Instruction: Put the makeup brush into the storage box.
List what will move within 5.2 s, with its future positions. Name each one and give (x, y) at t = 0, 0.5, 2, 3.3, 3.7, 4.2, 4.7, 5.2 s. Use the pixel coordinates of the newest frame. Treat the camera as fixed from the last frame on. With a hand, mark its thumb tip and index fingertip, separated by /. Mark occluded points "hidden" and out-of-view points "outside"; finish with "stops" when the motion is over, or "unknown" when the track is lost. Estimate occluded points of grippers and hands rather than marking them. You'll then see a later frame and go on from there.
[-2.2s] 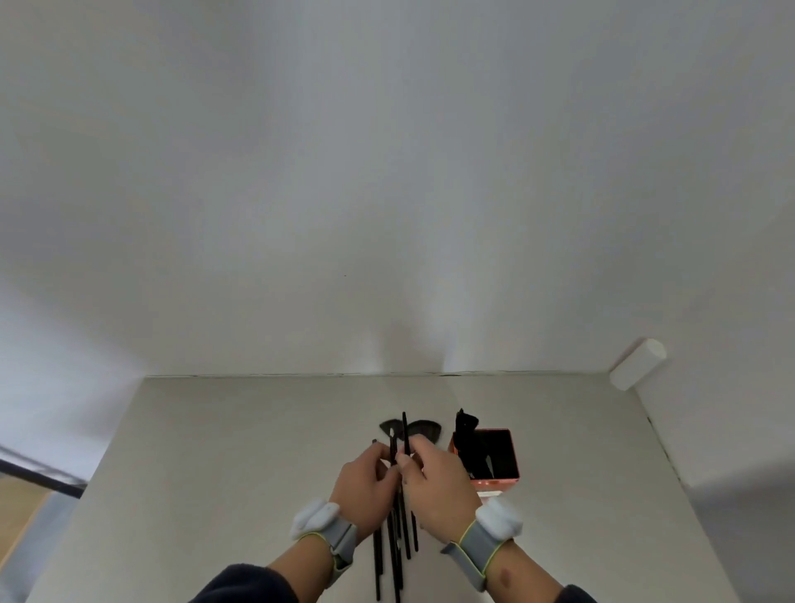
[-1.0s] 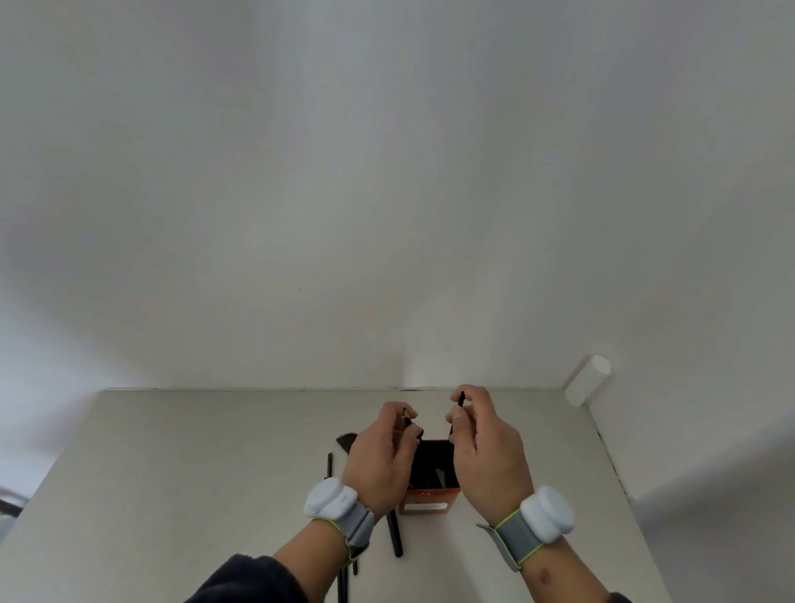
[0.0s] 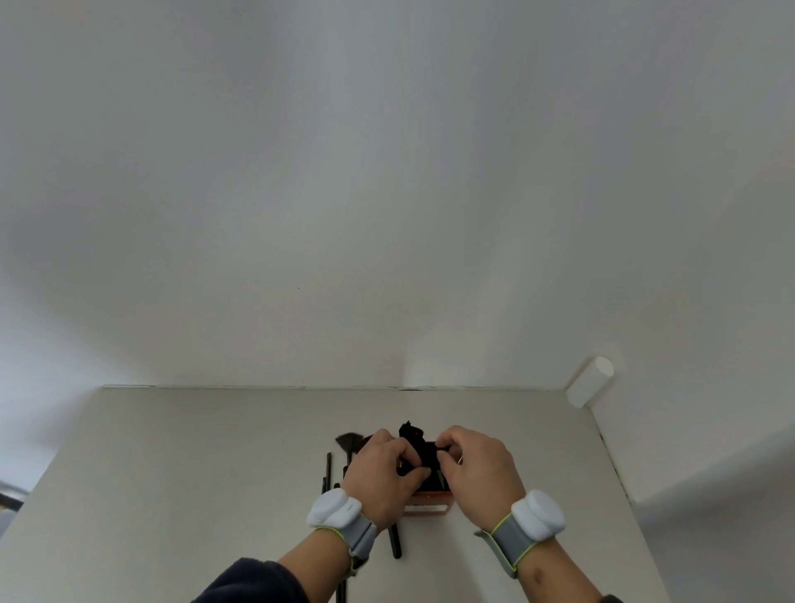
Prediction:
small black fan brush: (349, 450) (349, 450) (349, 450) (347, 471) (344, 467) (357, 436) (430, 387) (448, 413)
thin black detail brush: hidden hidden (323, 531) (314, 537) (318, 529) (346, 498) (380, 427) (408, 434)
thin black flat-tipped brush: (329, 472) (329, 472) (329, 472) (329, 472) (285, 493) (203, 508) stops
left hand: (429, 466)/(419, 467) (351, 444)/(356, 452) (332, 517)/(316, 514) (324, 505)/(318, 513) (327, 499)/(324, 508) (339, 463)/(349, 458) (375, 412)/(385, 425) (413, 442)/(415, 426)
right hand: (439, 452)/(434, 447) (377, 458)/(369, 458) (347, 515)/(356, 509) (357, 516)/(364, 517) (346, 503)/(354, 513) (356, 462)/(353, 462) (420, 404)/(411, 405) (436, 422)/(432, 430)

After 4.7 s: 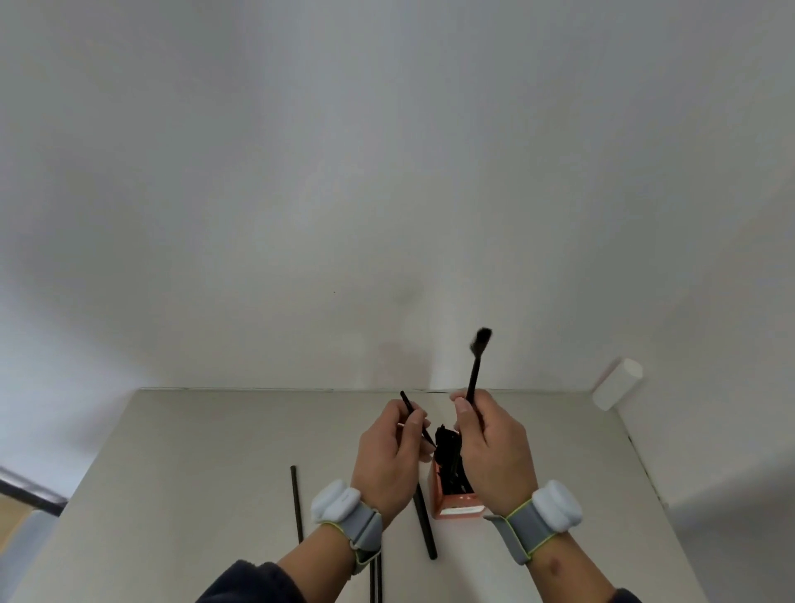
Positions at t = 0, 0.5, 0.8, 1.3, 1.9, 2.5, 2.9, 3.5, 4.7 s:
small black fan brush: (472, 385) (485, 413) (471, 415) (475, 432) stops
thin black detail brush: (421, 425) (446, 433) (452, 443) hidden hidden hidden hidden hidden hidden
thin black flat-tipped brush: (297, 510) (297, 510) (297, 510) (297, 510) outside outside outside (139, 582) (348, 451)
thin black angled brush: (380, 566) (380, 566) (380, 566) (380, 566) (380, 566) (380, 566) (380, 566) (393, 532) (478, 412)
left hand: (415, 410)/(425, 424) (451, 441)/(453, 425) (451, 441)/(458, 441) (390, 437)/(394, 433) outside outside (154, 592)/(144, 584) (259, 524)/(259, 513) (403, 411)/(402, 396)
right hand: (461, 402)/(451, 404) (472, 422)/(469, 429) (470, 418)/(465, 431) (446, 426)/(447, 415) (292, 539)/(288, 527) (258, 576)/(254, 571) (300, 547)/(301, 529) (388, 550)/(388, 534) (456, 421)/(455, 434)

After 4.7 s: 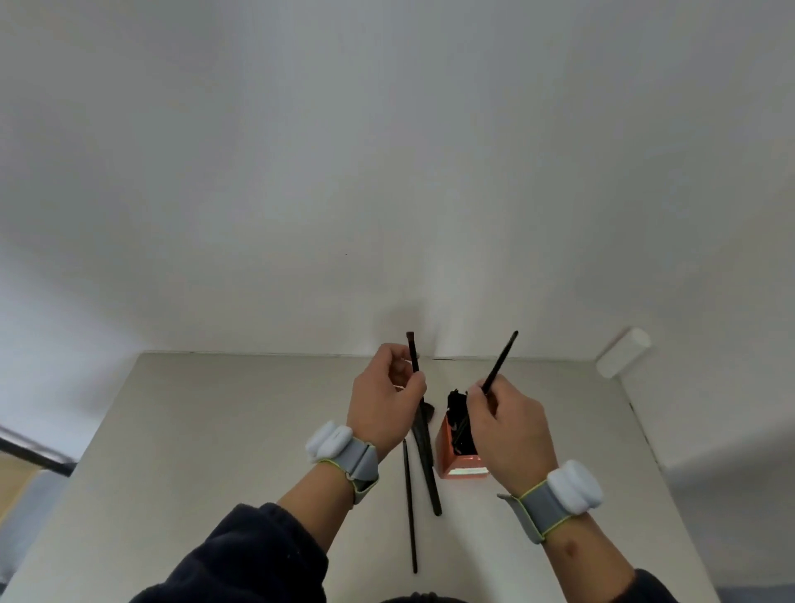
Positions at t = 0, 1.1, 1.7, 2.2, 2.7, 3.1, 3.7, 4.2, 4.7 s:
thin black flat-tipped brush: (420, 395) (497, 378) (485, 387) hidden hidden hidden hidden hidden hidden
thin black angled brush: (492, 377) (501, 386) (479, 402) hidden hidden hidden hidden hidden hidden
thin black round-tipped brush: (410, 504) (410, 504) (410, 504) (410, 504) (410, 504) (410, 504) (410, 504) (396, 518) (380, 487)
large black fan brush: (426, 460) (426, 460) (426, 460) (426, 460) (426, 460) (426, 460) (420, 443) (387, 466) (387, 451)
left hand: (418, 375)/(418, 361) (474, 385)/(478, 387) (479, 404)/(478, 405) (448, 386)/(452, 395) (410, 439)/(416, 441) (404, 512)/(413, 491) (374, 496)/(377, 481) (378, 482)/(383, 500) (373, 461)/(375, 465)
right hand: (472, 386)/(470, 398) (495, 381)/(494, 401) (485, 400)/(478, 412) (479, 397)/(478, 387) (428, 427)/(426, 433) (424, 482)/(425, 478) (422, 475)/(425, 427) (390, 486)/(397, 475) (381, 463)/(382, 454)

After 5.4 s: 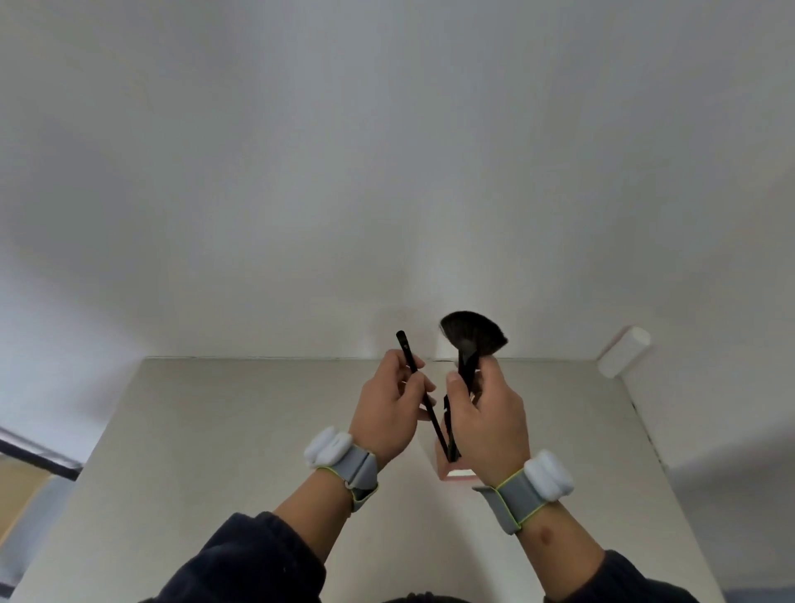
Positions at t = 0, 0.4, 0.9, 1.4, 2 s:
thin black round-tipped brush: (424, 394) (463, 393) (484, 407) (487, 410) hidden
large black fan brush: (465, 379) (522, 394) (523, 409) (518, 413) (514, 409)
left hand: (417, 375)/(423, 368) (455, 393)/(460, 377) (461, 394)/(471, 386) (470, 411)/(481, 400) (473, 414)/(481, 392)
right hand: (452, 372)/(454, 364) (499, 375)/(488, 357) (501, 405)/(487, 384) (496, 415)/(488, 406) (485, 409)/(485, 410)

